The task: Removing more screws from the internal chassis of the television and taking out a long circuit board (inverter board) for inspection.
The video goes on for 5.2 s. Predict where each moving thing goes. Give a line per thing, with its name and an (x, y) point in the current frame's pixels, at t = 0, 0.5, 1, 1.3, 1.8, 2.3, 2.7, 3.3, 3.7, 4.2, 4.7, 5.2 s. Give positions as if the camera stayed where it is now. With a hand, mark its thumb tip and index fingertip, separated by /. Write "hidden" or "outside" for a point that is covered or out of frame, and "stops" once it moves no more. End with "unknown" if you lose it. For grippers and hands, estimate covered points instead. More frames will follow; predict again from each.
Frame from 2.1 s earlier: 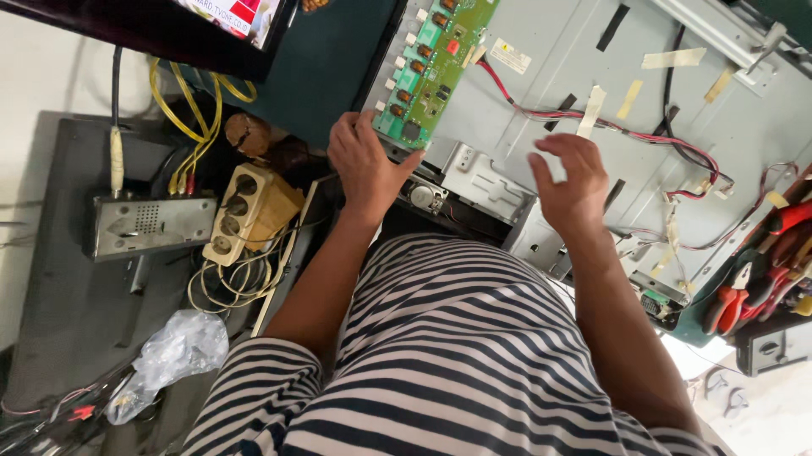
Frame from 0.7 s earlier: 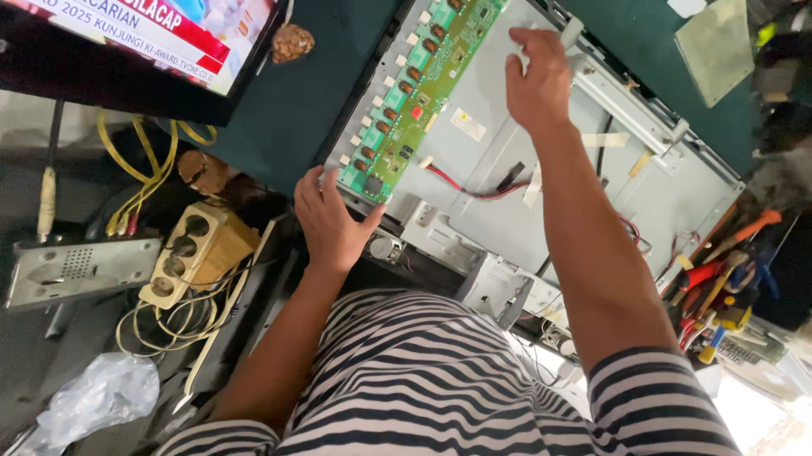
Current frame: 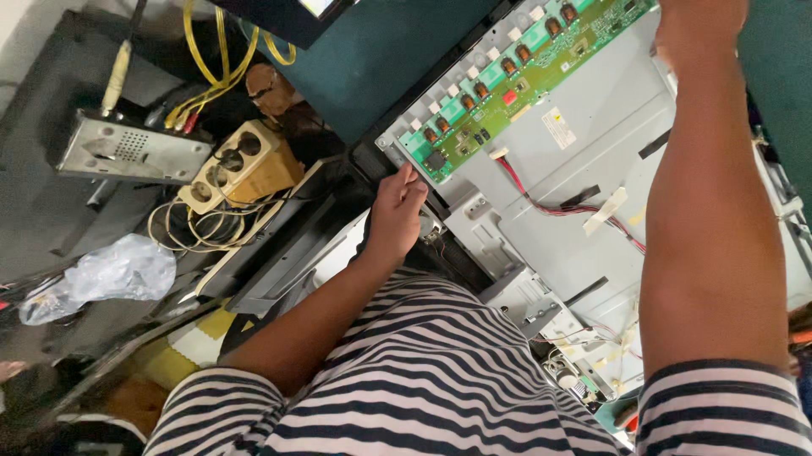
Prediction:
long green inverter circuit board: (527, 73) (523, 76) (524, 73) (526, 76) (526, 81) (546, 85) (647, 223) outside outside outside outside outside
left hand: (420, 195)/(407, 173) (421, 195)/(400, 175) (435, 192)/(394, 140) (436, 195)/(401, 138) (432, 191)/(401, 140) (437, 202)/(401, 153) (415, 242)/(407, 176) outside/(551, 454) outside outside outside outside
right hand: (592, 21)/(611, 10) outside/(688, 5) outside/(696, 11) outside/(691, 32) outside/(678, 22) outside outside outside outside outside outside outside

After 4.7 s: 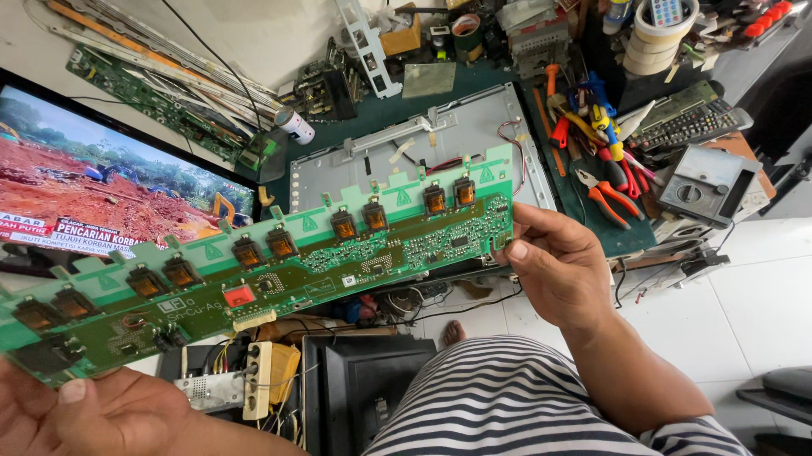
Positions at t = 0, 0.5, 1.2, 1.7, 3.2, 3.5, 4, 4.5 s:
long green inverter circuit board: (273, 266) (295, 242) (397, 203) (426, 212) (438, 242) (452, 272) (509, 234) (525, 238)
opened television with grey metal chassis: (412, 158) (412, 158) (412, 158) (412, 158) (412, 158) (412, 158) (397, 191) (391, 187)
left hand: (70, 390)/outside (84, 355)/(17, 316) (217, 316)/(156, 306) (238, 320)/(178, 316) (348, 294)/(330, 284) (376, 318)/(362, 309) (411, 281)/(423, 280) (412, 274)/(419, 274)
right hand: (516, 260)/(520, 215) (532, 257)/(540, 212) (613, 216)/(627, 175) (646, 222)/(666, 178) (578, 252)/(581, 239) (579, 282)/(576, 277) (610, 255)/(610, 260) (628, 277)/(626, 285)

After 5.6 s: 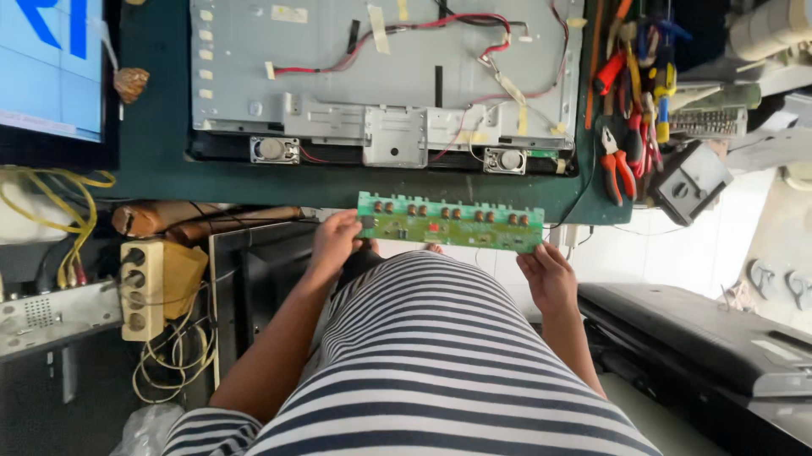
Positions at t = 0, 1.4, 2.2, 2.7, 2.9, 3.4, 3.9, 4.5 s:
long green inverter circuit board: (450, 224) (425, 206) stops
opened television with grey metal chassis: (387, 53) (385, 33) (380, 41) (380, 41) (380, 41) (380, 41) (380, 41) (389, 49)
left hand: (363, 226)/(359, 214) (214, 153)/(205, 165) outside outside outside outside outside (255, 193)/(197, 139)
right hand: (543, 252)/(544, 247) (557, 172)/(564, 180) (555, 193)/(552, 198) (552, 199)/(548, 204) (552, 197)/(545, 200) (556, 194)/(551, 198) (554, 192)/(551, 196) (549, 187)/(545, 190)

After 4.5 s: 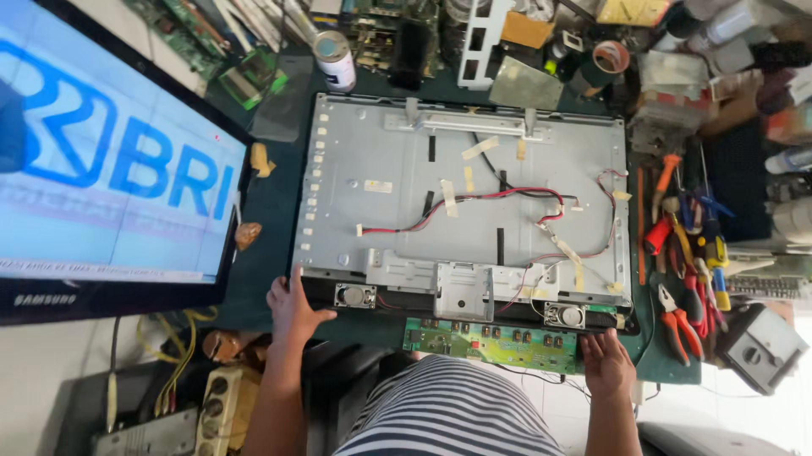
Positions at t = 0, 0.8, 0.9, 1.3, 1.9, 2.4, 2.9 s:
long green inverter circuit board: (490, 343) (490, 343) (490, 343) (491, 335) (492, 320) hidden hidden
opened television with grey metal chassis: (463, 206) (466, 223) (465, 215) (457, 225) (457, 225) hidden hidden
left hand: (336, 320)/(296, 270) (339, 310)/(297, 270) (334, 303)/(297, 275) (419, 357)/(409, 334) outside outside outside
right hand: (611, 332)/(607, 333) (615, 327)/(607, 329) (617, 331)/(608, 334) (576, 361)/(581, 361) (613, 435)/(604, 429) (643, 427)/(640, 423) (660, 424)/(660, 426)

